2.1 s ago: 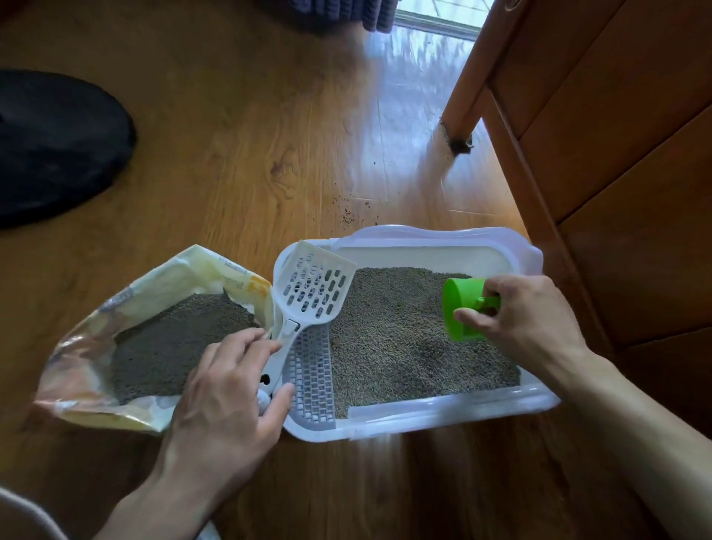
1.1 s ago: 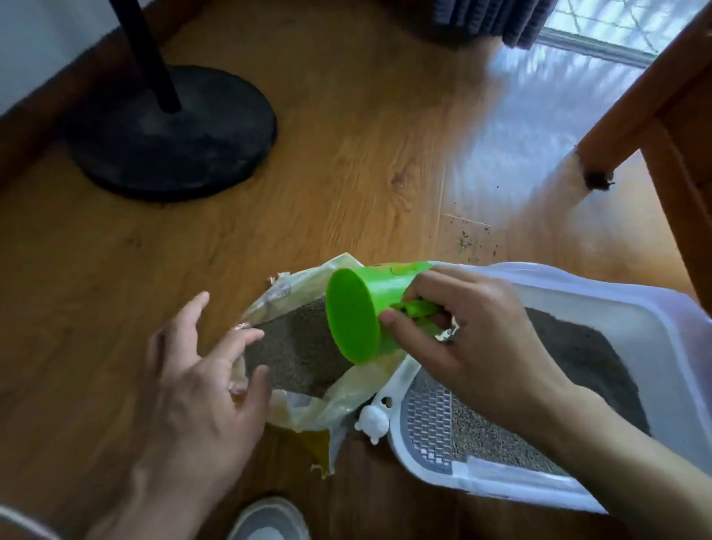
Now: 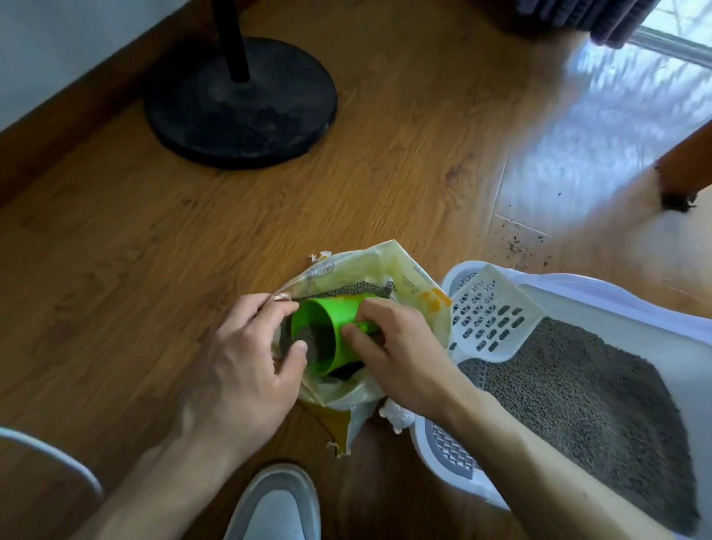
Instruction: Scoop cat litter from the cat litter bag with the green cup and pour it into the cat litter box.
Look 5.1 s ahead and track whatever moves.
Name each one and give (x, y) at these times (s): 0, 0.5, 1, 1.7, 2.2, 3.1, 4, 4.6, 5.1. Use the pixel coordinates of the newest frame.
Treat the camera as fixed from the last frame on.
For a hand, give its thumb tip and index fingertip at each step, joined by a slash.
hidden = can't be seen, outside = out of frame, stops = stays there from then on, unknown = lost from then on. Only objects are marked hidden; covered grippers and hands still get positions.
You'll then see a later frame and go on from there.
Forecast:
green plastic cup: (332, 333) (357, 306) (347, 322) (330, 328) (393, 308) (473, 311) (684, 347) (697, 402) (693, 385)
yellow and white cat litter bag: (362, 340) (354, 346) (360, 342) (358, 340) (349, 343) (343, 335) (349, 324) (369, 324) (364, 324)
left hand: (301, 345)/(298, 308) (289, 314)/(296, 301) (291, 320)/(297, 303) (274, 311)/(291, 299) (302, 321)/(294, 305) (350, 396)/(367, 396) (374, 407)/(378, 401) (378, 403)/(390, 397) (371, 404)/(388, 396)
right hand: (343, 324)/(368, 340) (403, 294)/(411, 327) (334, 335)/(352, 342) (366, 304)/(379, 332) (451, 303)/(443, 341) (545, 318)/(515, 344) outside outside (678, 379)/outside

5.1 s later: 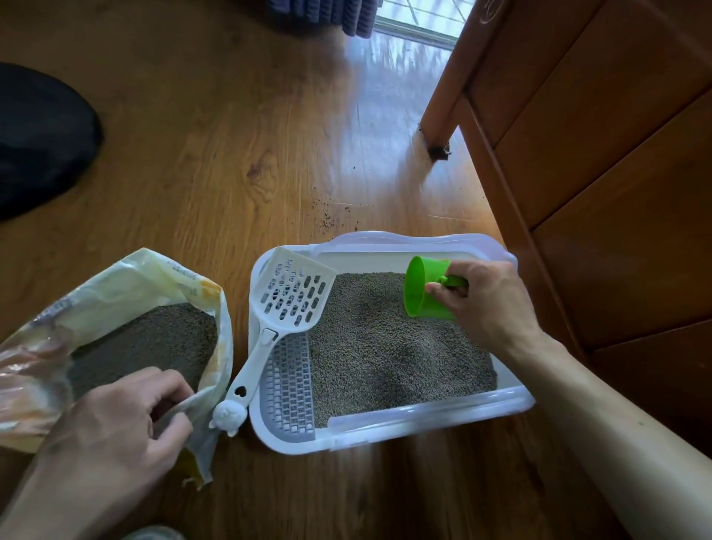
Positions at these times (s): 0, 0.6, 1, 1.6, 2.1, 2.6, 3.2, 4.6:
green plastic cup: (434, 287) (432, 294) (446, 295) (444, 305) (384, 282) (177, 293) (130, 355) (314, 264)
yellow and white cat litter bag: (122, 351) (115, 354) (115, 356) (117, 355) (118, 356) (145, 366) (156, 362) (126, 357)
left hand: (174, 424)/(190, 408) (186, 424)/(185, 422) (186, 420)/(183, 422) (189, 416)/(188, 417) (196, 415)/(185, 419) (72, 380)/(55, 372) (50, 410)/(39, 364) (203, 368)/(206, 333)
right hand: (427, 287)/(456, 299) (424, 297)/(445, 303) (435, 293)/(452, 289) (433, 303)/(452, 297) (379, 290)/(407, 297) (171, 329)/(220, 332) (139, 386)/(132, 383) (365, 257)/(359, 289)

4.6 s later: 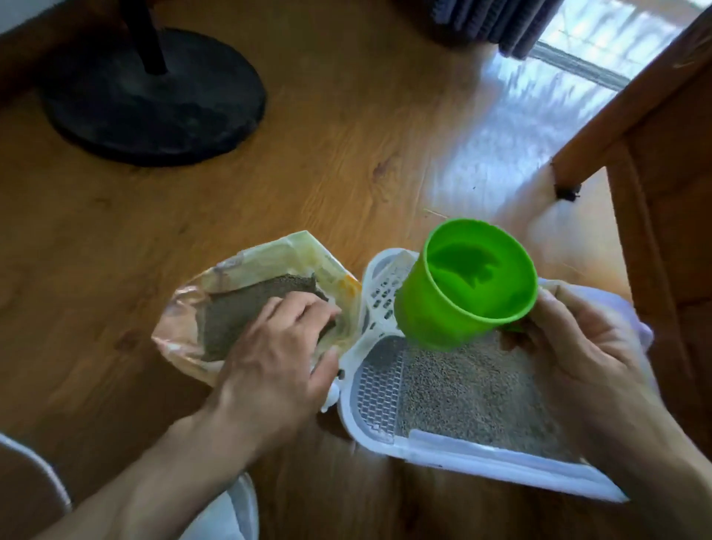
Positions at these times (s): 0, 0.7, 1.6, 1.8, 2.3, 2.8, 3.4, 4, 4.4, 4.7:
green plastic cup: (465, 283) (609, 355) (611, 375) (627, 375) (600, 368) (586, 355) (526, 290) (253, 304) (265, 316) (259, 322)
left hand: (332, 345)/(336, 313) (382, 362)/(381, 314) (379, 372)/(375, 325) (379, 371)/(375, 322) (378, 375)/(373, 327) (367, 387)/(365, 340) (354, 381)/(338, 342) (174, 377)/(180, 354) (168, 378)/(175, 353) (187, 355)/(194, 332)
right hand: (526, 292)/(506, 320) (658, 367)/(653, 397) (572, 377)/(621, 401) (574, 388)/(613, 401) (557, 381)/(594, 393) (552, 357)/(586, 375) (558, 283)/(560, 322) (294, 292)/(313, 318) (298, 335)/(298, 334) (299, 340)/(285, 309)

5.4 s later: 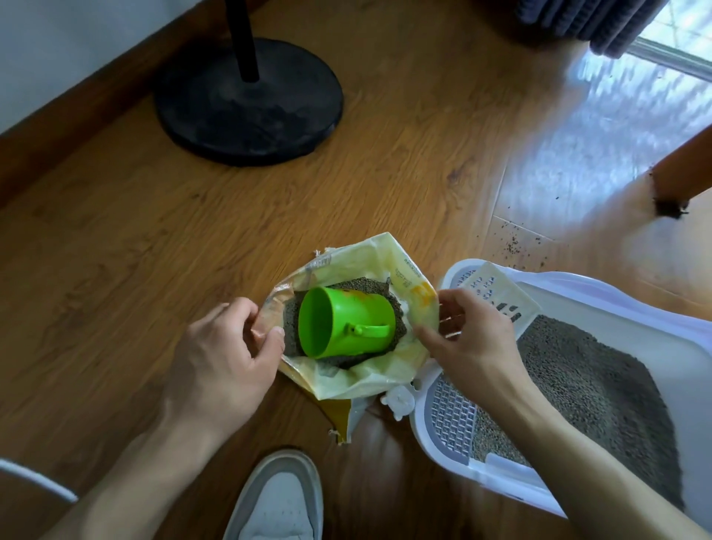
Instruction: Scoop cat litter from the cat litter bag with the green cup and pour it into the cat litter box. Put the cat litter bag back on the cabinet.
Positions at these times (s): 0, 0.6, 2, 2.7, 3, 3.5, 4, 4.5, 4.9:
yellow and white cat litter bag: (347, 328) (344, 331) (311, 328) hidden hidden hidden hidden hidden hidden
left hand: (277, 324)/(263, 331) (279, 315)/(264, 365) (232, 286)/(219, 335) unknown
right hand: (414, 325)/(425, 304) (408, 308)/(429, 338) (388, 287)/(409, 327) unknown

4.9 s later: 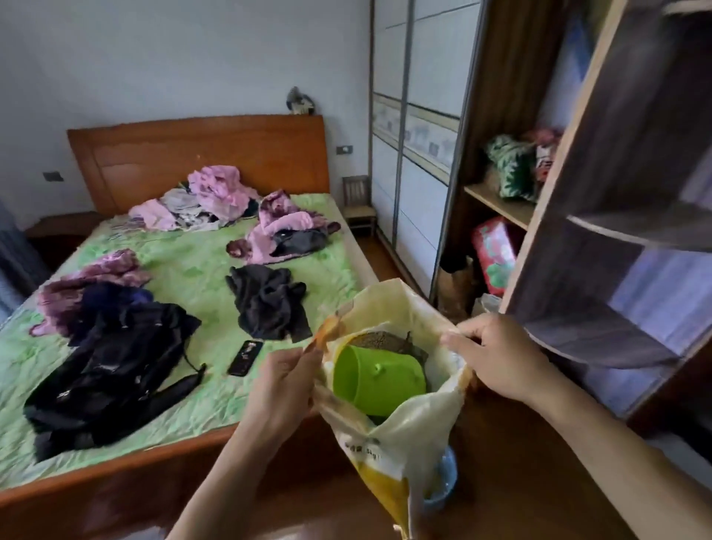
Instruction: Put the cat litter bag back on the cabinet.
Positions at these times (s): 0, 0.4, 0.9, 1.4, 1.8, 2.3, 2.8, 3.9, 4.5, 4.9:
yellow and white cat litter bag: (389, 399) (467, 429) outside outside outside outside outside outside outside outside
left hand: (321, 344)/(311, 385) (405, 346)/(386, 383) (667, 343)/(621, 380) outside outside outside outside (708, 162)/(710, 179) outside/(711, 179) outside/(707, 183)
right hand: (440, 332)/(482, 356) (558, 390)/(616, 435) outside outside outside outside outside outside outside outside

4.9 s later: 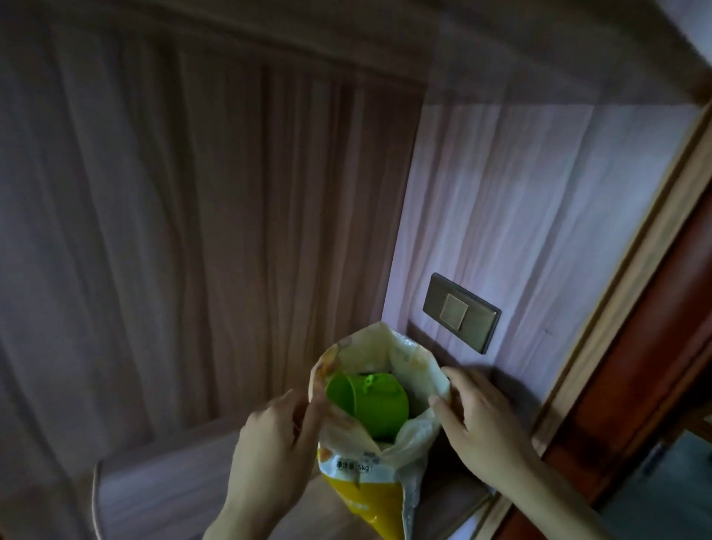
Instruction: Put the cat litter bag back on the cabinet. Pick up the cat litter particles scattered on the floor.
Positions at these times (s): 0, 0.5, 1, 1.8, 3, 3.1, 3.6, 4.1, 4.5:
yellow and white cat litter bag: (376, 423) (397, 445) (397, 445) hidden hidden hidden hidden hidden hidden
left hand: (320, 390)/(305, 428) (303, 520)/(280, 514) outside unknown
right hand: (429, 395)/(435, 368) (430, 474)/(429, 460) outside unknown

